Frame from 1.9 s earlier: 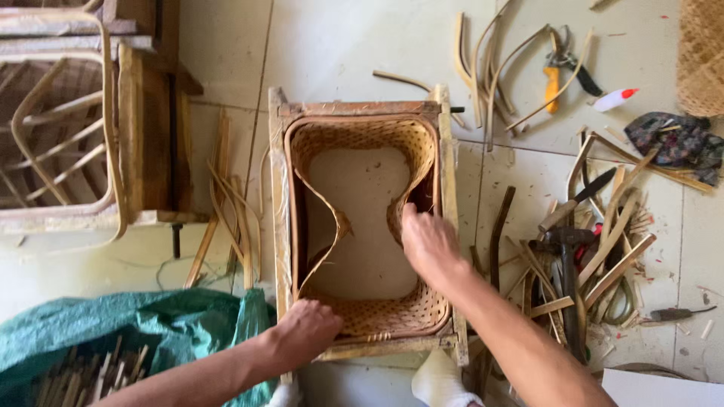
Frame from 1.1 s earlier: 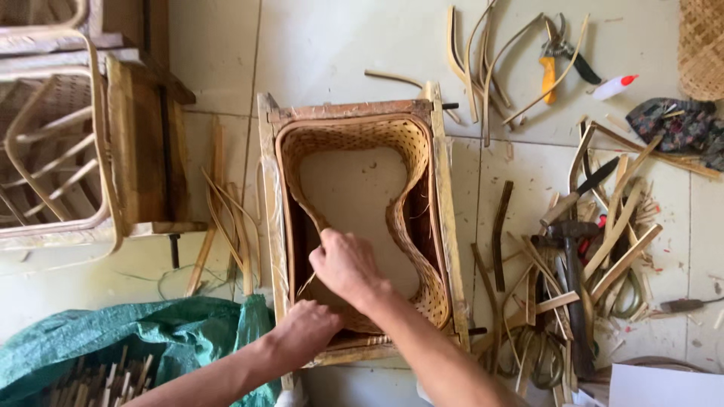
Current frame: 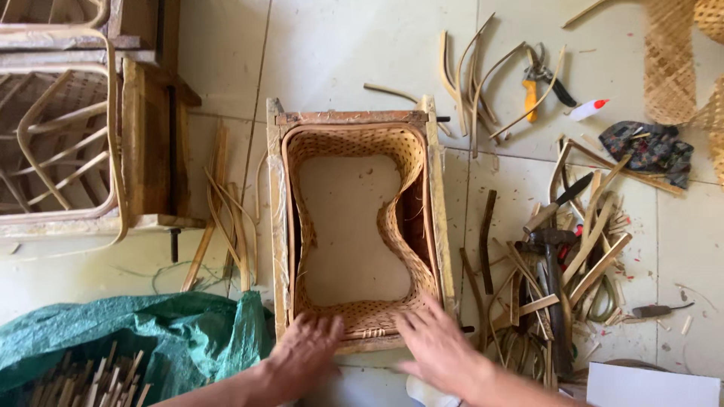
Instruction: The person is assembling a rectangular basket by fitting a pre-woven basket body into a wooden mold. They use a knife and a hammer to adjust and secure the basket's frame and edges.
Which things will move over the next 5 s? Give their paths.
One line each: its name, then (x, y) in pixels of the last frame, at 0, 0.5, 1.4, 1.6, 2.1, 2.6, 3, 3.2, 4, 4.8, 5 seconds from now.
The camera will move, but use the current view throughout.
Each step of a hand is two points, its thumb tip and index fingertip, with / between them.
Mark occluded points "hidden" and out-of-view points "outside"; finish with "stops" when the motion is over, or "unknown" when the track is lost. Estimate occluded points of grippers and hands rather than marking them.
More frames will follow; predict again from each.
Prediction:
left hand: (334, 356)/(334, 319) (304, 200)/(291, 163) (302, 147)/(261, 98) (305, 149)/(259, 99) (289, 151)/(258, 103) (294, 153)/(264, 105) (398, 194)/(394, 191) (418, 198)/(411, 190) (411, 209)/(405, 206) (339, 213)/(293, 183) (328, 227)/(264, 195)
right hand: (393, 345)/(394, 303) (372, 251)/(374, 236) (303, 232)/(314, 207) (306, 227)/(308, 216) (305, 228)/(305, 217) (423, 153)/(452, 120) (416, 149)/(444, 148) (418, 152)/(449, 156) (413, 179)/(447, 173) (379, 218)/(398, 192) (318, 222)/(288, 213)

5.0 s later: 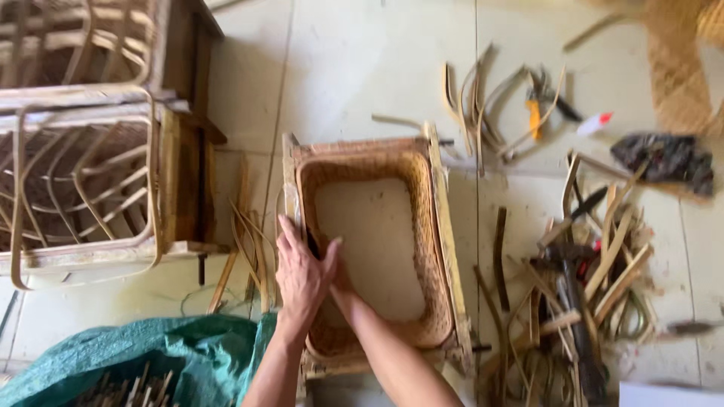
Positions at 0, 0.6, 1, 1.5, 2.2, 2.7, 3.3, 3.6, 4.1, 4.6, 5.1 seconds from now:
woven bamboo basket body: (371, 251) (370, 246) (374, 254) (376, 247) (372, 249) (372, 243) (375, 243) (375, 239) (360, 251) (355, 240) (371, 247)
rectangular wooden mold: (373, 254) (372, 249) (376, 257) (377, 250) (375, 252) (374, 244) (379, 245) (378, 240) (366, 248) stops
left hand: (336, 241)/(277, 214) (312, 245)/(289, 237) (313, 242)/(290, 236) (310, 244)/(289, 236) (319, 248)/(287, 234) (314, 279)/(293, 272) (318, 303)/(299, 297) (317, 304)/(300, 295) (397, 323)/(386, 289) (387, 361)/(395, 323) (407, 365)/(420, 333)
right hand: (329, 238)/(301, 232) (335, 226)/(328, 235) (323, 241)/(316, 257) (329, 225)/(319, 236) (381, 196)/(390, 176) (421, 227)/(452, 186) (371, 364)/(355, 326) (390, 357)/(382, 338) (521, 294)/(527, 263) (587, 255)/(596, 265) (562, 213)/(582, 218)

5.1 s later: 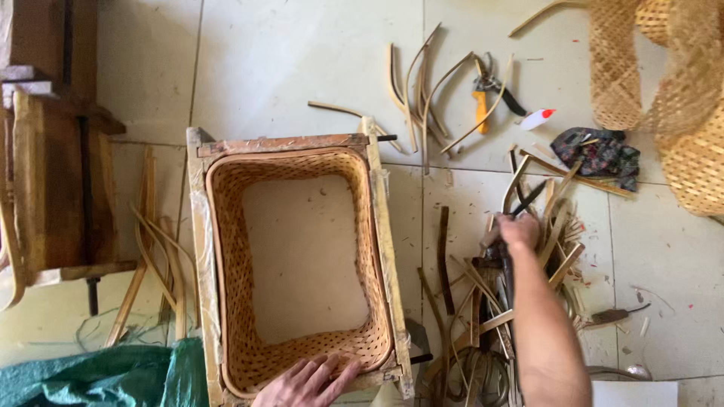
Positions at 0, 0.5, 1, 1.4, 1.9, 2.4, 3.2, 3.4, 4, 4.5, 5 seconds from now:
woven bamboo basket body: (299, 265) (287, 266) (293, 268) (294, 269) (294, 269) (295, 266) (288, 267) (289, 264) (284, 264) (278, 265) (277, 273)
knife with wooden handle: (514, 214) (491, 325) (429, 361) (429, 356) (430, 359) outside outside outside outside outside (324, 344)
left hand: (339, 393)/(353, 357) (332, 389)/(357, 351) (339, 389)/(361, 351) (340, 390)/(365, 351) (342, 389)/(364, 351) (347, 376)/(356, 341) (339, 379)/(358, 345) (338, 379)/(360, 345) outside/(201, 356) (261, 401)/(258, 382) (240, 342)/(179, 302)
right hand: (498, 215)/(516, 219) (482, 310)/(473, 300) (409, 325)/(413, 305) (404, 315)/(420, 325) (413, 331)/(415, 306) outside/(445, 372) outside/(422, 360) (466, 405)/(422, 362) outside outside/(332, 397) (346, 331)/(294, 305)

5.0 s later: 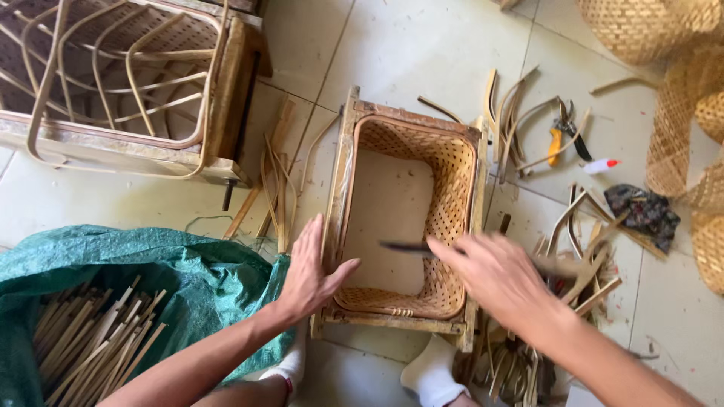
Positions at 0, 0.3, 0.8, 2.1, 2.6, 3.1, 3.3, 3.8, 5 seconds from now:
knife with wooden handle: (481, 258) (430, 179) (381, 158) (374, 180) (317, 155) (441, 132) (421, 133) (408, 132) (352, 89)
left hand: (353, 264)/(319, 215) (352, 248)/(323, 205) (352, 254)/(324, 208) (348, 267)/(320, 221) (348, 270)/(324, 223) (347, 267)/(320, 221) (363, 236)/(317, 193) (358, 216)/(326, 180) (351, 223)/(325, 188)
right hand: (471, 265)/(436, 236) (410, 196)/(393, 178) (378, 190)/(385, 181) (370, 209)/(379, 201) (314, 174)/(321, 177) (416, 144)/(401, 136) (399, 153)/(401, 150) (389, 158)/(399, 155) (346, 110)/(362, 124)

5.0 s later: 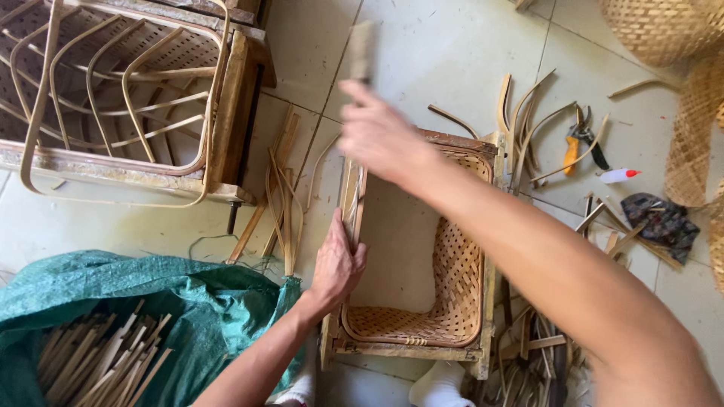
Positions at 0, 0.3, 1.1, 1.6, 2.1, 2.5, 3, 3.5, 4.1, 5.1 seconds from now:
woven bamboo basket body: (419, 243) (412, 245) (404, 237) (407, 242) (426, 240) (424, 241) (417, 238) (419, 239) (417, 239) (446, 223)
rectangular wooden mold: (416, 245) (416, 245) (416, 245) (416, 245) (416, 245) (420, 245) (414, 240) (415, 242) (415, 241) (443, 227)
knife with wooden handle: (359, 113) (429, 153) (578, 239) (559, 270) (559, 301) stops
left hand: (360, 245)/(332, 208) (359, 243)/(329, 208) (362, 206)/(328, 176) (439, 156)/(411, 133) (400, 169)/(386, 114) (363, 224)/(339, 178) (357, 220)/(340, 178) (357, 220)/(334, 168) (353, 249)/(334, 204) (383, 260)/(405, 248)
right hand: (353, 130)/(370, 146) (550, 167)/(545, 153) (566, 219)/(564, 211) (559, 256)/(566, 243) (559, 278)/(577, 266) (466, 239)/(495, 222) (467, 238)/(491, 217) (455, 321)/(487, 300) (460, 316)/(482, 296) (401, 344)/(419, 290)

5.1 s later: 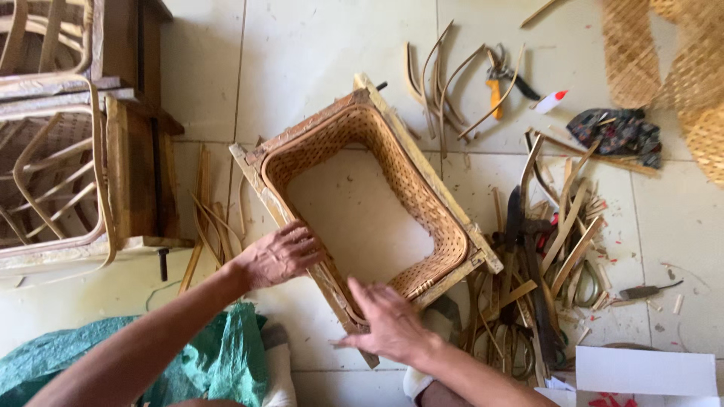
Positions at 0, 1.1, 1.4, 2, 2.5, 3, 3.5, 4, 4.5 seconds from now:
woven bamboo basket body: (362, 211) (373, 214) (361, 240) (362, 248) (364, 245) (352, 261) (355, 259) (366, 252) (367, 257)
rectangular wooden mold: (363, 215) (372, 216) (361, 243) (362, 251) (364, 248) (352, 262) (355, 261) (366, 254) (366, 258)
knife with wooden handle: (511, 246) (511, 246) (511, 246) (511, 246) (511, 246) (511, 246) (539, 232) (415, 180) (390, 147)
left hand: (316, 265)/(332, 248) (344, 297)/(337, 269) (345, 328)/(338, 302) (339, 338)/(352, 309) (348, 326)/(348, 281) (345, 207)/(326, 174) (344, 205)/(315, 191) (335, 198)/(315, 181) (339, 200)/(319, 182)
right hand: (341, 341)/(351, 284) (398, 305)/(403, 285) (405, 325)/(405, 293) (389, 316)/(389, 280) (373, 329)/(375, 280) (520, 232)/(528, 224) (535, 239)/(534, 237) (405, 189)/(400, 179) (384, 172)/(382, 171)

